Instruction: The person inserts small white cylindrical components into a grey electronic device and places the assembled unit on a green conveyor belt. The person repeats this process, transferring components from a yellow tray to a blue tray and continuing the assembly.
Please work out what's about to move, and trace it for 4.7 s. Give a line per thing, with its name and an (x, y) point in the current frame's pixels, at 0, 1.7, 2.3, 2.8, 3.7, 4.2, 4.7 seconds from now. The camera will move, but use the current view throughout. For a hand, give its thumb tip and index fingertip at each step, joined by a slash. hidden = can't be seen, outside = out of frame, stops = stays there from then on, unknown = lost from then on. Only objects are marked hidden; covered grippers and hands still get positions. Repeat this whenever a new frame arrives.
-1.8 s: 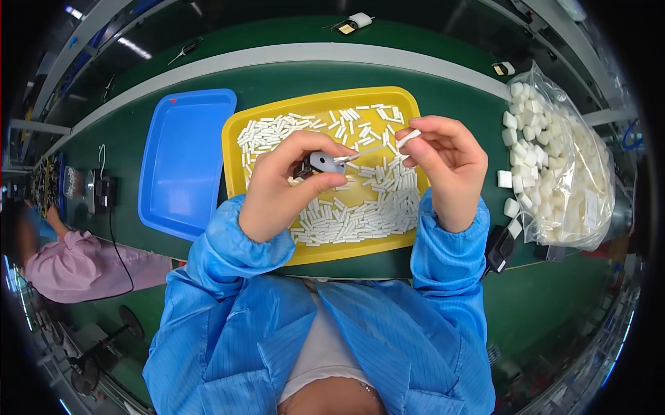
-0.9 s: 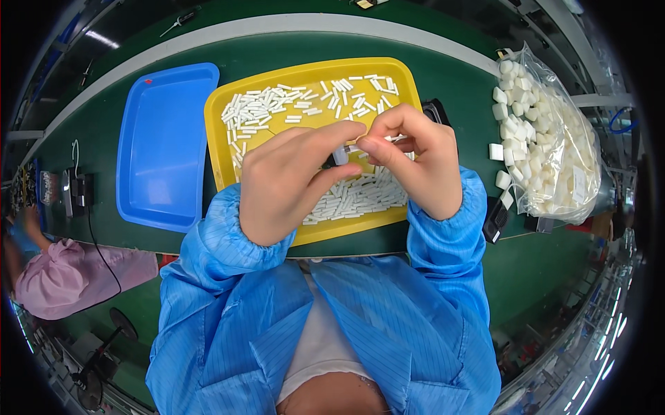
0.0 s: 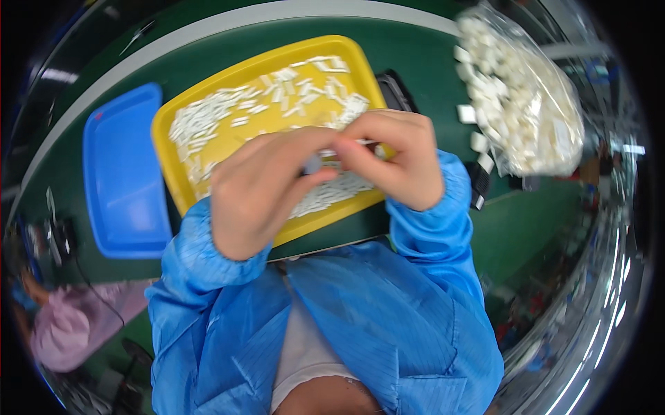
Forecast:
grey electronic device: (312, 164) (269, 70) outside stops
grey electronic device: (144, 28) (144, 28) outside (203, 18) (258, 138) (320, 148) (239, 143)
white foam sleeve: hidden (312, 60) outside stops
small white tube: hidden hidden hidden hidden (366, 90) (355, 134) (268, 119)
left hand: (326, 174)/(327, 130) (302, 88)/(299, 57) outside (217, 18)/(211, 3) (289, 157)/(287, 113) (342, 154)/(357, 114) (262, 142)/(253, 115)
right hand: (335, 152)/(339, 142) (332, 108)/(335, 79) (339, 107)/(337, 98) (324, 103)/(318, 98) (368, 98)/(359, 74) (355, 126)/(356, 127) (461, 68)/(472, 65)

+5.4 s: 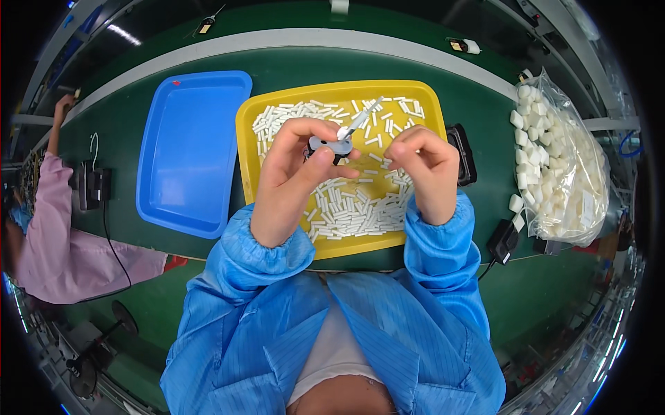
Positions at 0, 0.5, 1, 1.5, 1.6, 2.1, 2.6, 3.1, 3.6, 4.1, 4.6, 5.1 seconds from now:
grey electronic device: (328, 148) (296, 121) (275, 155) (301, 166) (307, 166) (283, 169) (317, 185) (339, 192) (355, 216) (368, 223) (438, 54) (445, 32)
white foam sleeve: hidden hidden hidden (520, 120) (516, 117) (488, 90) (389, 158) (385, 166) (391, 188) (406, 205) (456, 60) (456, 29)
small white tube: (348, 131) (309, 109) (305, 131) (307, 146) (313, 147) (309, 135) (336, 154) hidden hidden hidden hidden hidden
left hand: (325, 149)/(331, 131) (295, 127)/(299, 115) (293, 148)/(300, 135) (290, 160)/(299, 144) (295, 160)/(302, 145) (294, 151)/(302, 137) (322, 175)/(318, 153) (358, 192)/(355, 138) (392, 200)/(389, 166) (387, 209)/(392, 171) (434, 68)/(434, 50) (372, 9)/outside
right hand: (394, 148)/(396, 153) (425, 89)/(430, 92) (407, 100)/(412, 96) (518, 121)/(518, 114) (514, 121)/(515, 111) (484, 99)/(491, 82) (386, 166)/(390, 144) (386, 178)/(385, 160) (393, 186)/(403, 152) (405, 194)/(421, 166) (466, 136)/(482, 113) (436, 143)/(436, 133)

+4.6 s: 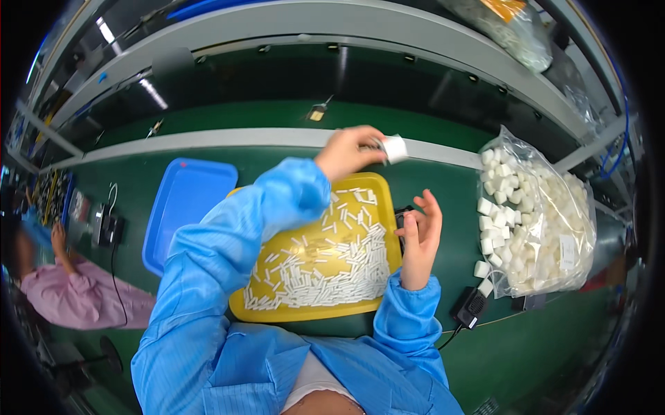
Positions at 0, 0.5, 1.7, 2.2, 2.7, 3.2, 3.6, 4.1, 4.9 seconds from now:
grey electronic device: (375, 148) (380, 127) stops
grey electronic device: (318, 112) hidden hidden (287, 136) (264, 267) (300, 283) (314, 272) (306, 274) (260, 261)
white foam sleeve: (394, 149) (392, 120) stops
small white tube: hidden hidden hidden hidden hidden (361, 254) (340, 264) (321, 268) (287, 255)
left hand: (379, 159)/(381, 142) (340, 106)/(332, 92) (355, 111)/(350, 99) (301, 120)/(310, 112) (257, 243)/(286, 235) (314, 295)/(322, 268) (331, 284)/(331, 248) (318, 277)/(316, 247) (287, 275)/(285, 250)
right hand: (399, 218)/(418, 193) (374, 227)/(373, 219) (367, 228)/(366, 221) (367, 229)/(367, 222) (361, 223)/(362, 216) (363, 253)/(363, 241) (349, 259)/(349, 251) (321, 262)/(328, 261) (449, 192)/(453, 179)

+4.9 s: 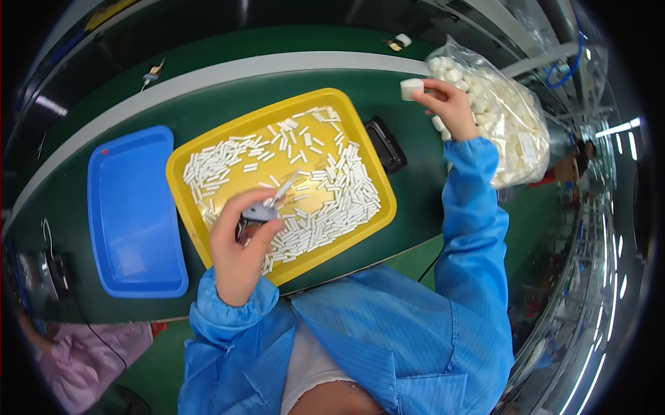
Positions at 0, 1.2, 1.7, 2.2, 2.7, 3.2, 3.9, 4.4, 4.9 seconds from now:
grey electronic device: (256, 217) (285, 32) (295, 40) stops
grey electronic device: (153, 73) (153, 73) (191, 31) (202, 190) (267, 216) (317, 205) (318, 168) (283, 200) (265, 198)
white foam sleeve: (412, 89) (300, 29) (367, 40) stops
white foam sleeve: hidden hidden hidden hidden hidden hidden hidden (396, 129) (304, 179)
small white tube: hidden hidden hidden hidden (347, 147) (342, 181) (291, 160) (291, 178) (263, 167)
left hand: (282, 223)/(269, 194) (273, 46)/(264, 39) (182, 46)/(171, 29) (204, 182)/(190, 170) (284, 227)/(268, 193) (323, 220)/(316, 191) (279, 189)/(264, 152) (276, 194)/(268, 171) (302, 198)/(270, 157)
right hand: (417, 98)/(417, 86) (357, 159)/(353, 150) (347, 155)/(344, 148) (323, 114)/(318, 108) (352, 148)/(343, 133) (355, 176)/(347, 166) (431, 119)/(435, 108) (392, 142)/(398, 116) (317, 198)/(311, 149)

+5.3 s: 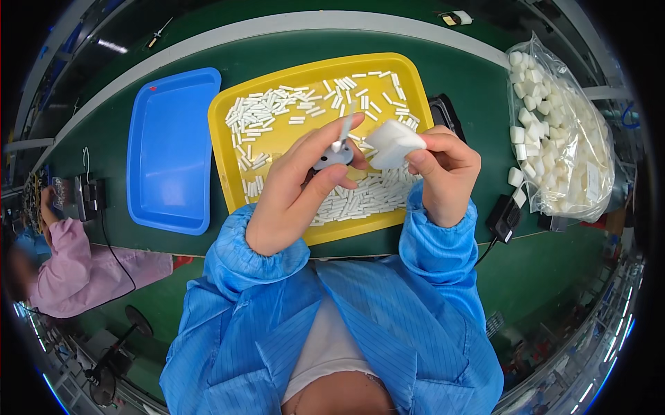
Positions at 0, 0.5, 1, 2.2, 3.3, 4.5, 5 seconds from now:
grey electronic device: (332, 158) (334, 167) (327, 21) (477, 32) stops
grey electronic device: (154, 39) (154, 39) (154, 39) (256, 105) (348, 183) (288, 152) (314, 156)
white foam sleeve: (394, 144) (378, 150) outside (473, 20) stops
white foam sleeve: hidden hidden hidden hidden hidden (428, 104) (354, 158)
small white tube: hidden hidden hidden (359, 102) (366, 174) (289, 127) (318, 135)
left hand: (349, 175)/(346, 109) (369, 174)/(369, 126) (340, 10)/(332, 8) (248, 105)/(273, 103) (341, 192)/(365, 145) (316, 167)/(306, 126) (332, 166)/(331, 128)
right hand: (401, 158)/(407, 138) (372, 176)/(376, 131) (413, 129)/(420, 98) (365, 108)/(363, 98) (376, 168)/(380, 157) (425, 119)/(417, 95) (378, 164)/(399, 115)

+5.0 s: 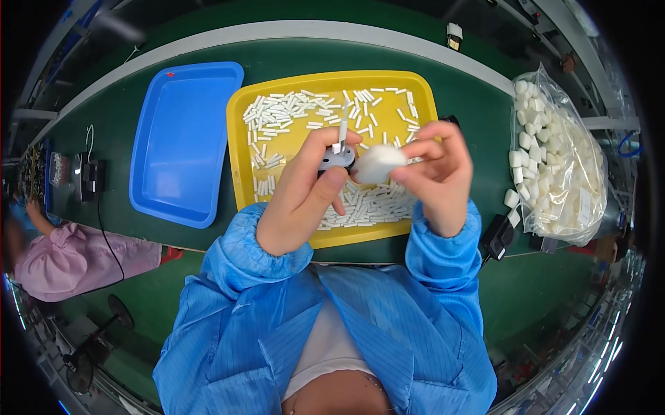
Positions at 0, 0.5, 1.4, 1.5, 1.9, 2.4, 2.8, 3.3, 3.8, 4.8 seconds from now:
grey electronic device: (336, 160) (381, 173) (329, 5) (329, 5) (329, 5) hidden hidden hidden hidden hidden
yellow tray: (335, 158) (335, 158) (336, 159) (332, 161) (346, 149) (354, 71) (261, 54) (229, 84) (267, 101) (386, 1)
blue tray: (183, 143) (183, 143) (183, 143) (183, 143) (190, 141) (247, 158) (267, 164) stops
white foam sleeve: (378, 164) (429, 162) (352, 0) (352, 0) (352, 0) (352, 0) (352, 0) (352, 0) hidden hidden
pile of small white tubes: (359, 197) (359, 197) (349, 188) (344, 191) (361, 178) (361, 110) (256, 93) (252, 118) (277, 156) (277, 156)
left hand: (352, 171)/(352, 136) (390, 191)/(403, 113) (235, 10)/outside (142, 83)/(132, 69) (148, 155)/(137, 142) (200, 114)/(201, 100) (182, 132)/(171, 113) (156, 187)/(156, 164) (168, 185)/(165, 159) (247, 217)/(229, 194)
right hand: (392, 173)/(414, 131) (408, 177)/(420, 140) (448, 158)/(455, 146) (434, 172)/(444, 161) (446, 155)/(447, 151) (479, 122)/(482, 113) (364, 48)/(366, 36) (343, 46)/(334, 33) (373, 64)/(367, 49) (545, 117)/(547, 79)

